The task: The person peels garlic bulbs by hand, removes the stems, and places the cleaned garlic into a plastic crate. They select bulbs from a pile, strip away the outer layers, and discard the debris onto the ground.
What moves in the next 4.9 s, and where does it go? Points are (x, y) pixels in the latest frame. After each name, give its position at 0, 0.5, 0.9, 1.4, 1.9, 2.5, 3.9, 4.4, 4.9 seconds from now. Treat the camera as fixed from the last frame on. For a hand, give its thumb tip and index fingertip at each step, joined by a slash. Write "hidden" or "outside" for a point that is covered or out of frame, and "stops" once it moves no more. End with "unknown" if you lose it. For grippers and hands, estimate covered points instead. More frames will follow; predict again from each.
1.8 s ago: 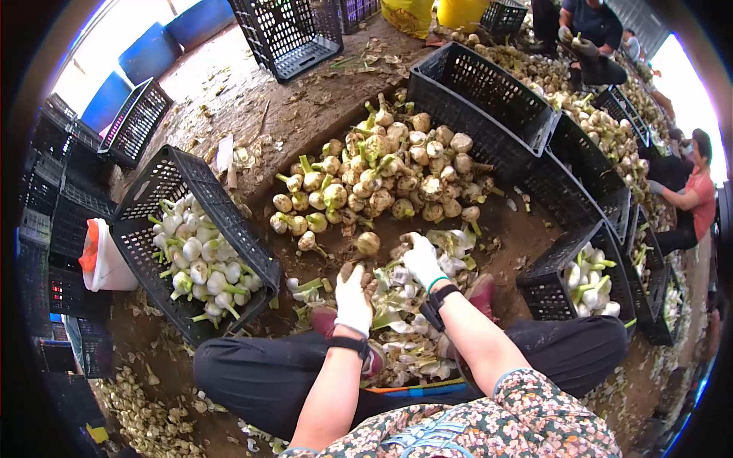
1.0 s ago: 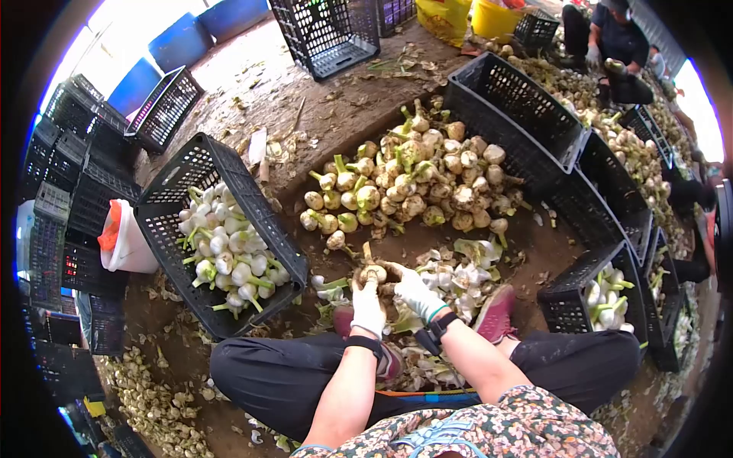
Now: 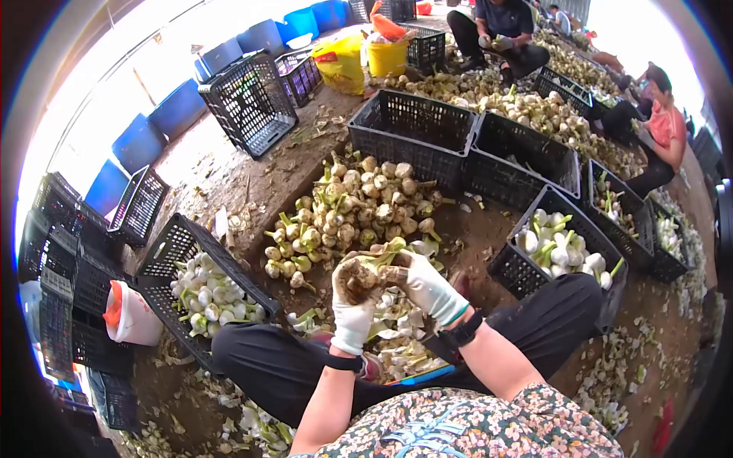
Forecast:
garlic bulb: (361, 276) (354, 278) (359, 275) (359, 285) (372, 289) (370, 282) (547, 209) hidden hidden
left hand: (383, 288)/(357, 258) (375, 287)/(352, 262) (343, 273)/(349, 255) (369, 303)/(355, 257) (390, 306)/(369, 255) (390, 298)/(366, 254) (371, 255)/(374, 250) (407, 271)/(410, 262) (387, 276)/(389, 268)
right hand: (380, 268)/(373, 256) (386, 273)/(379, 258) (385, 278)/(377, 260) (413, 258)/(411, 247) (390, 292)/(387, 282) (384, 278)/(382, 269) (540, 225)/(543, 220) (416, 261)/(398, 264) (399, 260)/(366, 270)

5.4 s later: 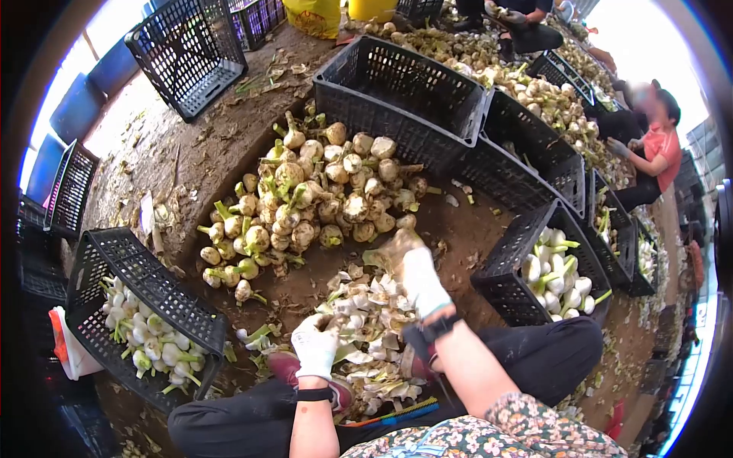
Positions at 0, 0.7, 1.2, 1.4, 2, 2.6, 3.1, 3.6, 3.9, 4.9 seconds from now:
garlic bulb: (407, 222) (366, 292) (343, 316) (348, 320) (335, 328) (355, 353) (341, 327) (350, 314) (539, 259) hidden
left hand: (337, 319)/(333, 316) (379, 325)/(357, 283) (375, 360)/(340, 329) (372, 379)/(338, 334) (372, 376)/(332, 340) (387, 398)/(362, 348) (342, 359)/(328, 338) (332, 343)/(344, 309) (333, 324)/(324, 302) (381, 334)/(339, 292)
right hand: (392, 254)/(392, 249) (398, 295)/(392, 283) (373, 347)/(362, 322) (379, 351)/(369, 328) (388, 360)/(375, 354) (381, 393)/(385, 378) (381, 362)/(383, 346) (417, 307)/(401, 298) (545, 265)/(538, 259) (394, 315)/(373, 300)

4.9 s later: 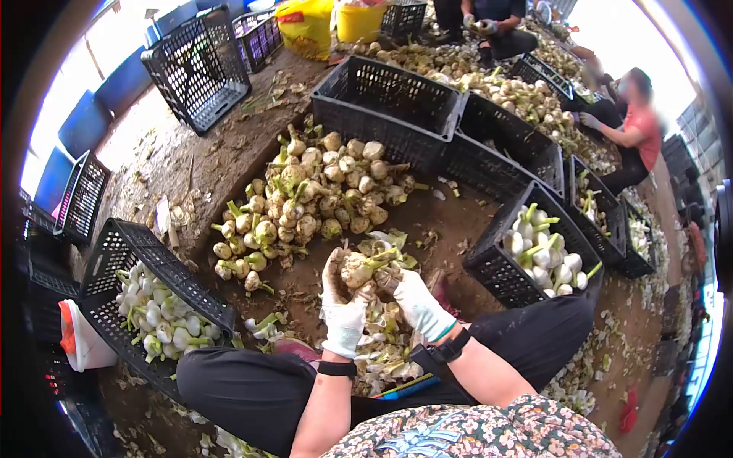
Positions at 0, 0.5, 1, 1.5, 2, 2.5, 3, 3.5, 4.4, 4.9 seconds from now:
garlic bulb: (356, 269) (365, 298) (372, 300) (359, 309) (364, 312) (346, 301) (363, 298) (362, 279) (539, 234) hidden
left hand: (372, 283)/(337, 250) (392, 313)/(349, 277) (356, 301)/(373, 284) (378, 329)/(350, 277) (384, 327)/(353, 278) (322, 304)/(327, 282) (345, 296)/(348, 275) (334, 287)/(334, 258) (362, 277)/(353, 256) (343, 274)/(322, 262)
right hand: (383, 267)/(366, 260) (386, 296)/(384, 273) (401, 298)/(391, 268) (403, 285)/(403, 265) (385, 306)/(385, 290) (399, 276)/(400, 264) (384, 287)/(380, 279) (411, 281)/(416, 254) (520, 229)/(506, 222) (397, 198)/(401, 194)

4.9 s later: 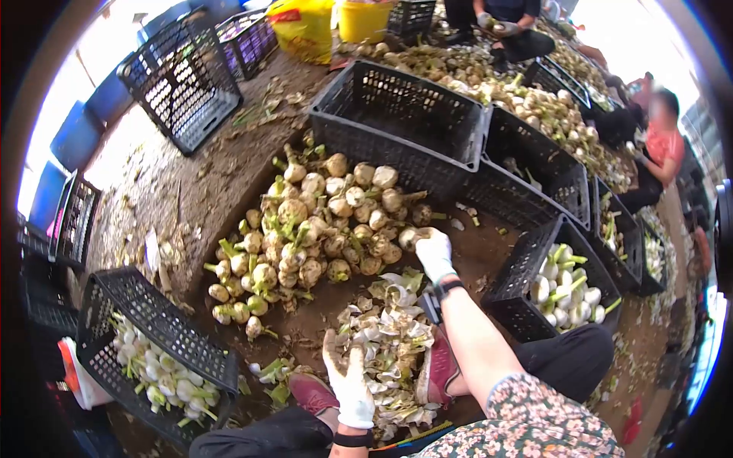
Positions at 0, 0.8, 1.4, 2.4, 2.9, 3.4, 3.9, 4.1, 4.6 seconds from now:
garlic bulb: (409, 238) (390, 382) (389, 400) (385, 408) (369, 396) (365, 382) (510, 311) hidden hidden
left hand: (357, 350)/(332, 331) (415, 406)/(374, 380) (400, 436)/(374, 385) (407, 425)/(371, 373) (386, 411)/(346, 386) (332, 412)/(337, 382) (347, 376)/(350, 349) (339, 367)/(330, 349) (339, 363)/(317, 346)
right hand: (414, 238)/(418, 232) (407, 383)/(397, 361) (415, 395)/(410, 379) (416, 418)/(403, 406) (402, 408)/(403, 393) (436, 344)/(442, 332) (536, 309)/(528, 306) (506, 284)/(498, 284) (396, 262)/(398, 246)

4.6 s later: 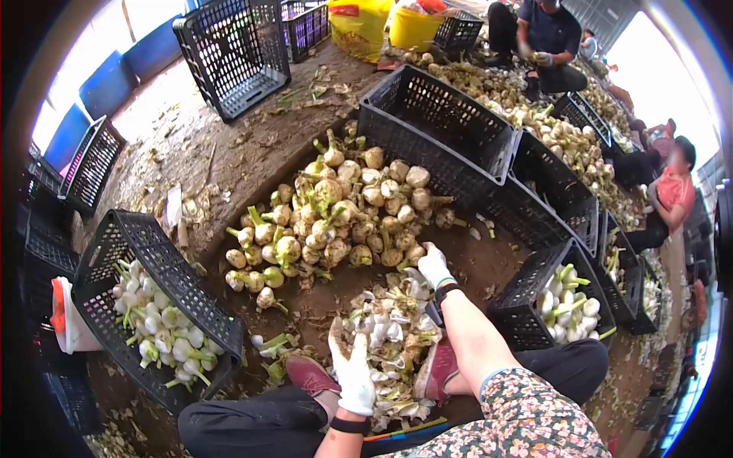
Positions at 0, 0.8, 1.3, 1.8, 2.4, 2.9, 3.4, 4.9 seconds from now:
garlic bulb: (415, 254) (427, 381) (430, 412) (431, 434) (433, 423) (421, 404) (478, 348) hidden
garlic bulb: hidden (420, 259) (420, 259) (420, 259) (420, 259) (420, 259) (420, 259) (394, 326)
left hand: (359, 337)/(338, 319) (415, 368)/(395, 337) (412, 388)/(392, 336) (420, 408)/(398, 348) (430, 396)/(406, 342) (378, 377)/(385, 354) (385, 348)/(395, 312) (417, 361)/(385, 335)
right hand: (417, 256)/(420, 243) (419, 348)/(413, 328) (434, 368)/(434, 350) (453, 326)/(448, 313) (435, 377)/(435, 362) (448, 332)/(453, 319) (479, 310)/(468, 303) (415, 338)/(408, 321)

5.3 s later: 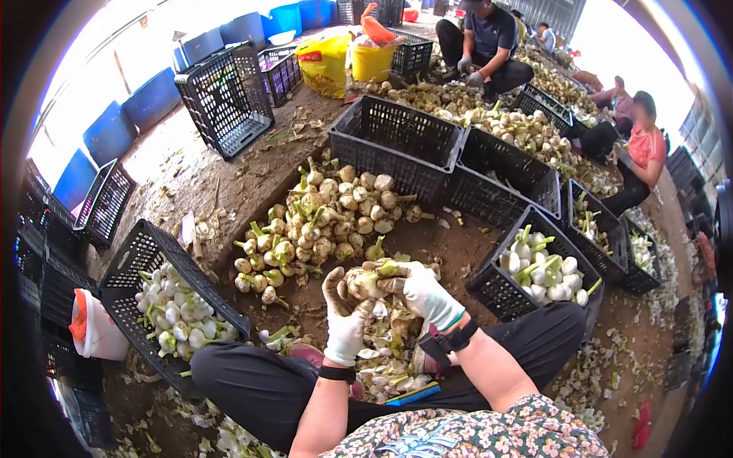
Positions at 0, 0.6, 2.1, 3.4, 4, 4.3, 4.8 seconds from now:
garlic bulb: (361, 283) (359, 281) (335, 296) hidden hidden hidden hidden
garlic bulb: (374, 252) (374, 252) (374, 252) (347, 288) (352, 292) (352, 297) (348, 301)
left hand: (372, 299)/(342, 269) (365, 290)/(360, 273) (309, 289)/(321, 267) (361, 295)/(337, 269) (343, 296)/(338, 277) (342, 299)/(346, 281) (362, 317)/(347, 281)
right hand: (379, 284)/(368, 269) (383, 285)/(377, 274) (402, 283)/(400, 268) (351, 275)/(353, 267) (372, 300)/(368, 281) (378, 300)/(367, 280) (404, 271)/(404, 262)

